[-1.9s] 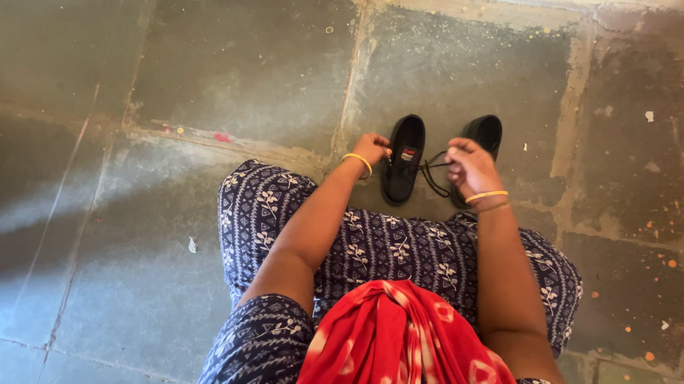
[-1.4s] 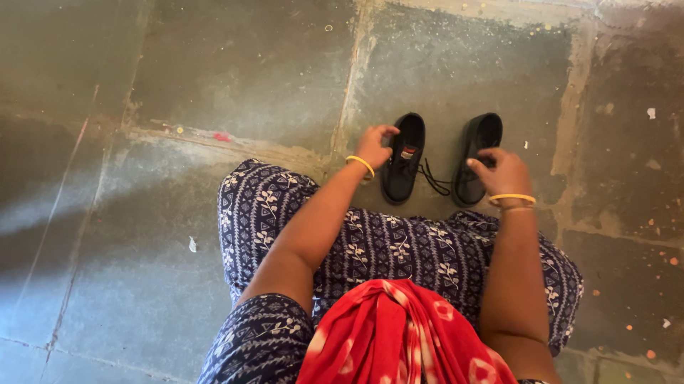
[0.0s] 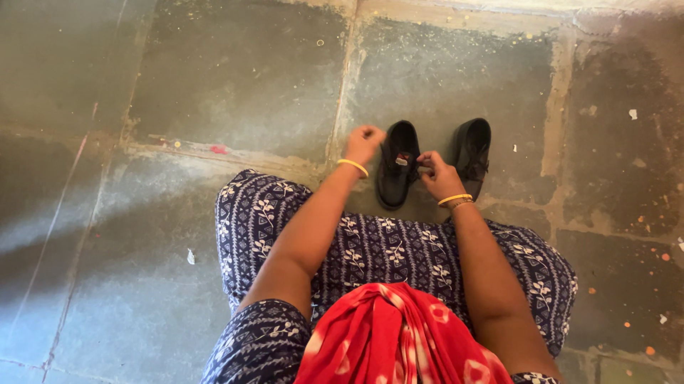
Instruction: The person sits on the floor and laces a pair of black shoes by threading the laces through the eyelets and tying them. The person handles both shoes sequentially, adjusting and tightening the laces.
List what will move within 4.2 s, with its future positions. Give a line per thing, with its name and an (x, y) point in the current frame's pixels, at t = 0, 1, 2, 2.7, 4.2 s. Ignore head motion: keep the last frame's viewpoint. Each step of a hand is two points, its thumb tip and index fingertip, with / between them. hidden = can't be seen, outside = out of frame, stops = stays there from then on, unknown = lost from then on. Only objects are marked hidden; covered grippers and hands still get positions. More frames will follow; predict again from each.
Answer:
black shoelace: (389, 156) (275, 138) (493, 157) (455, 188) (432, 176)
left hand: (383, 131)/(382, 132) (300, 69)/(297, 68) (357, 115)/(350, 117) (413, 176)/(406, 176) (407, 168)/(406, 168)
right hand: (422, 174)/(422, 158) (420, 176)/(422, 157) outside (476, 165)/(472, 156) (437, 178)/(437, 173)

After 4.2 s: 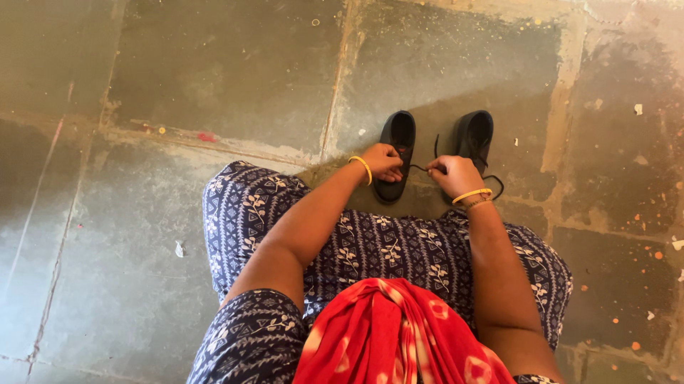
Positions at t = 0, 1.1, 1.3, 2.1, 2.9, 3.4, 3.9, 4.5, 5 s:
black shoelace: (425, 170) (419, 172) (416, 175) (403, 160) (383, 148) (416, 197) (416, 185) (387, 165) (383, 163)
left hand: (400, 162)/(400, 162) (399, 172)/(398, 165) (400, 174)/(399, 164) (364, 100)/(358, 97) (301, 66)/(296, 67) (426, 171)/(424, 161) (390, 165)/(395, 145) (374, 152)/(375, 150) (377, 153)/(375, 147)
right hand: (430, 172)/(431, 167) (422, 172)/(424, 166) (420, 174)/(421, 169) (474, 146)/(474, 143) (462, 172)/(461, 166) (442, 178)/(437, 151) (455, 131)/(457, 124) (387, 164)/(387, 159) (386, 167)/(385, 161)

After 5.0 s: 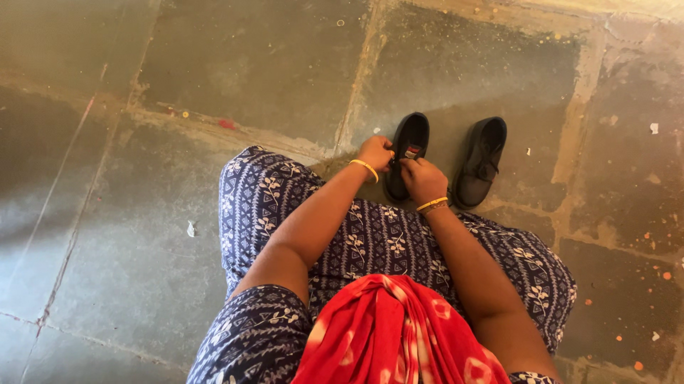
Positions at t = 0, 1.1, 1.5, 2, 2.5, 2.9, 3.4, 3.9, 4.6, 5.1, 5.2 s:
black shoe: (407, 157) (407, 159) (412, 157) (412, 157) (412, 157) (412, 157) (423, 159) stops
black shoelace: (400, 163) (399, 161) (395, 153) (378, 140) (399, 157) (435, 166) (445, 190) (431, 169) (419, 169) stops
left hand: (393, 152)/(392, 146) (392, 159)/(390, 152) (361, 98)/(355, 89) (270, 82)/(257, 79) (283, 81)/(270, 76) (326, 83)/(315, 76) (426, 162)/(409, 155) (411, 156)/(410, 157) (411, 161)/(409, 161) stops
right hand: (403, 167)/(402, 161) (402, 173)/(404, 156) (430, 178)/(441, 155) (441, 169)/(443, 165) (551, 154)/(560, 139) (561, 162)/(577, 147) (468, 152)/(471, 143) (440, 165)/(439, 158) (427, 171)/(425, 164) stops

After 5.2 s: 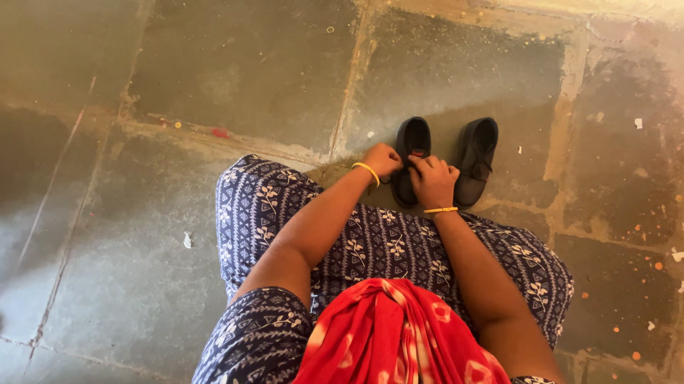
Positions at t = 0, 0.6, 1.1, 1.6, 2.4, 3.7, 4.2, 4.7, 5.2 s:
black shoelace: (406, 165) (380, 144) (356, 150) (364, 152) (336, 154) (356, 170) stops
left hand: (400, 164)/(398, 161) (298, 71)/(295, 72) (377, 190)/(379, 176) (377, 172)/(376, 171) (200, 126)/(193, 129) (404, 165)/(405, 160) stops
right hand: (411, 169)/(410, 158) (440, 153)/(445, 147) (435, 156)/(438, 152) (413, 173)/(422, 143) (406, 179)/(410, 146) (411, 178)/(418, 157) (412, 178)/(419, 154) (417, 176)/(421, 154) (419, 170)/(423, 166)

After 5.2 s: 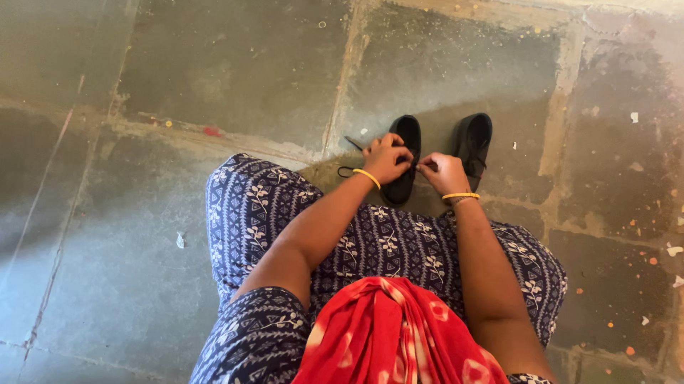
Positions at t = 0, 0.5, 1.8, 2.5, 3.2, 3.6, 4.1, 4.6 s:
black shoe: (402, 160) (397, 160) (381, 159) (392, 160) stops
black shoelace: (358, 171) (401, 168) (394, 166) (386, 159) (391, 164) (392, 160) (392, 162) (382, 165)
left hand: (405, 168)/(406, 162) (375, 160)/(378, 154) (339, 121)/(325, 101) (385, 155)/(384, 152) (390, 159)/(390, 159) (391, 153)/(390, 160) (386, 166)/(389, 162) (385, 139)/(383, 138)
right hand: (419, 169)/(423, 165) (415, 168)/(420, 164) (495, 124)/(498, 115) (397, 164)/(397, 158) (396, 166)/(398, 163) (395, 165)/(396, 159) (398, 166)/(399, 155) (414, 154)/(417, 148)

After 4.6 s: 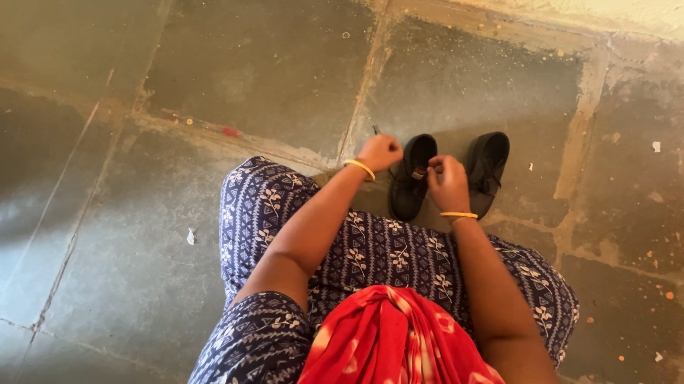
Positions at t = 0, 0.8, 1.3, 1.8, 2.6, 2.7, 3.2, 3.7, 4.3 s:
black shoelace: (397, 177) (391, 155) (377, 149) (377, 154) (404, 164) (406, 165) (408, 170) (413, 176) (418, 180)
left hand: (402, 152)/(399, 151) (382, 84)/(379, 78) (389, 195)/(385, 184) (396, 182)/(395, 178) (407, 148)/(414, 142) (413, 151)/(414, 147) (411, 170)/(407, 171) (413, 180)/(412, 175) (415, 180)/(414, 175)
right hand: (430, 168)/(433, 163) (445, 162)/(451, 155) (446, 156)/(452, 150) (472, 243)/(481, 236) (493, 187)/(497, 185) (466, 167)/(469, 167) (427, 181)/(423, 170) stops

